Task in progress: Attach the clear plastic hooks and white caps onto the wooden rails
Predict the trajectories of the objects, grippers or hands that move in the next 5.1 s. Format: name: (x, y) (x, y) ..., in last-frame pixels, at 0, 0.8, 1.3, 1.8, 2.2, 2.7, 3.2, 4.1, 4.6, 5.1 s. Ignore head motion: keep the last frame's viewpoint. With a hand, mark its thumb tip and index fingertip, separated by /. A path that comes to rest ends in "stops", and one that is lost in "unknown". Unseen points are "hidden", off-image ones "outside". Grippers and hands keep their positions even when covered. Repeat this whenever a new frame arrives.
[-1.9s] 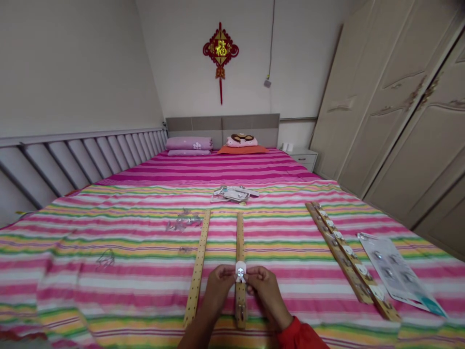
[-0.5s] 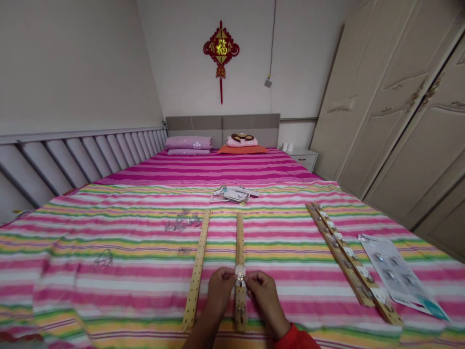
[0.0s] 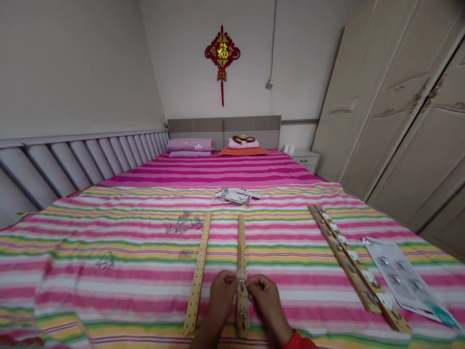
clear plastic adhesive hook: (186, 254) (186, 254) (180, 253) (182, 248) (193, 245) (230, 268) (247, 295) (252, 292) (255, 290) (250, 314)
left hand: (237, 281)/(238, 278) (238, 283)/(235, 278) (178, 252)/(180, 248) (177, 248)/(179, 253) (194, 257)/(195, 252) (229, 277)/(230, 275) (244, 292)/(244, 302) (245, 291)/(246, 301) (247, 292)/(245, 306) (249, 304)/(245, 303)
right hand: (245, 280)/(249, 286) (245, 279)/(251, 286) (249, 277)/(251, 286) (249, 277)/(251, 287) (255, 274)/(256, 284) (246, 291)/(247, 273) (257, 297)/(261, 271) (264, 285)/(264, 292) (268, 283)/(270, 293) (260, 299)/(263, 308)

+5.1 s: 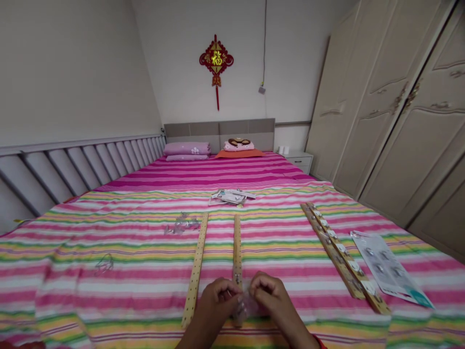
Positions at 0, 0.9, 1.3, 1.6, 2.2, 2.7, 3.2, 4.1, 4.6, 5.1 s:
clear plastic adhesive hook: (243, 303) (237, 274) (239, 255) stops
left hand: (243, 294)/(240, 294) (236, 265)/(232, 275) (236, 250)/(234, 252) (234, 253)/(234, 254) (235, 253)/(235, 256) (234, 253)/(234, 255) (235, 252)/(232, 256) (210, 243)/(209, 243) (166, 235)/(165, 237) (164, 234)/(165, 236)
right hand: (252, 289)/(255, 296) (247, 268)/(247, 276) (242, 251)/(244, 257) (241, 252)/(244, 259) (242, 252)/(245, 259) (242, 252)/(245, 259) (241, 251)/(246, 259) (245, 253)/(246, 260) stops

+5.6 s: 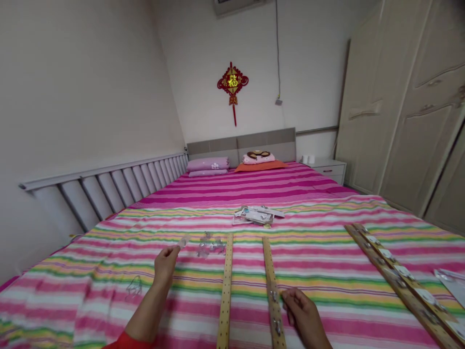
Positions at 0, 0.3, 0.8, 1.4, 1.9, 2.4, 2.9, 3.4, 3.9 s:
clear plastic adhesive hook: (182, 242) (211, 253) (281, 278) (283, 302) (290, 310) (287, 284) (275, 271) (271, 268) (271, 273)
left hand: (179, 246)/(178, 249) (207, 256)/(203, 259) (270, 282)/(268, 285) (264, 291)/(265, 295) (281, 298)/(285, 299) (276, 276)/(276, 275) (272, 266)/(271, 265) (266, 267)/(267, 265) (266, 268)/(265, 267)
right hand: (282, 290)/(284, 301) (285, 289)/(289, 299) (286, 296)/(292, 286) (299, 299)/(292, 281) (295, 307)/(296, 316) (295, 281)/(298, 287) (279, 268)/(283, 272) (274, 267)/(279, 271) (274, 269)/(279, 272)

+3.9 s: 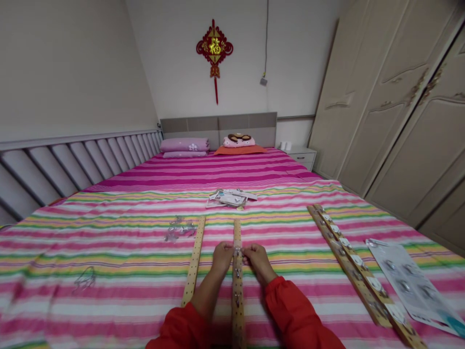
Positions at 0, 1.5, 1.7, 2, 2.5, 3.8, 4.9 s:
clear plastic adhesive hook: hidden hidden hidden (171, 237) (181, 235) (206, 230) (250, 248)
left hand: (234, 248)/(233, 247) (236, 243)/(236, 248) (237, 251)/(239, 261) (239, 255)/(237, 264) (186, 239)/(187, 239) (199, 236)/(195, 240) (246, 253)/(243, 252)
right hand: (241, 249)/(246, 251) (241, 249)/(241, 250) (242, 250)/(242, 254) (245, 250)/(246, 257) (250, 252)/(249, 257) (251, 250)/(251, 255) (256, 252)/(256, 250)

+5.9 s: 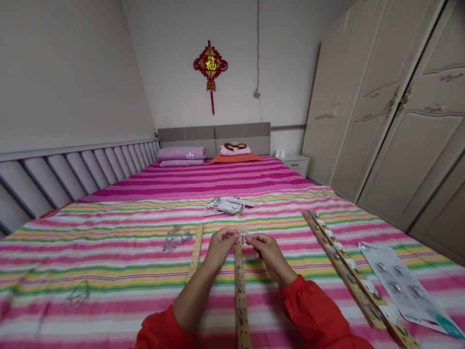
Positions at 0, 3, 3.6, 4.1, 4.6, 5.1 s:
clear plastic adhesive hook: (242, 238) (236, 247) stops
clear plastic adhesive hook: (169, 245) (166, 244) (163, 245) (153, 238) (141, 269) (115, 293)
left hand: (242, 234)/(240, 234) (166, 246)/(162, 252) (162, 247)/(161, 250) (167, 241)/(166, 246) (177, 257)/(175, 260) (169, 251)/(169, 237)
right hand: (247, 236)/(247, 241) (246, 261)/(250, 268) (246, 261)/(250, 268) (229, 246)/(231, 248) (189, 244)/(186, 245) (181, 253)/(186, 258)

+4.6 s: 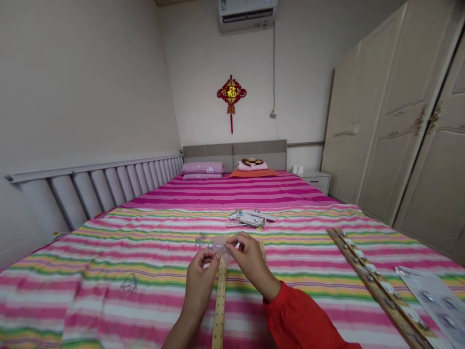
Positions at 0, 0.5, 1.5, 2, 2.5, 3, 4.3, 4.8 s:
clear plastic adhesive hook: (220, 246) (220, 249) (220, 263) (220, 260) (239, 250) (263, 259) (276, 255) (274, 260)
left hand: (222, 253)/(217, 257) (217, 247)/(214, 237) (216, 266)/(218, 269) (215, 271)/(217, 276) (198, 259)/(199, 263) (192, 252)/(194, 255) (237, 249)/(238, 246) (272, 267)/(270, 266)
right hand: (228, 245)/(226, 245) (227, 249)/(230, 254) (222, 267)/(224, 269) (226, 263)/(226, 265) (241, 241)/(242, 243) (265, 248)/(268, 250) (281, 248)/(283, 249) (281, 252)/(281, 252)

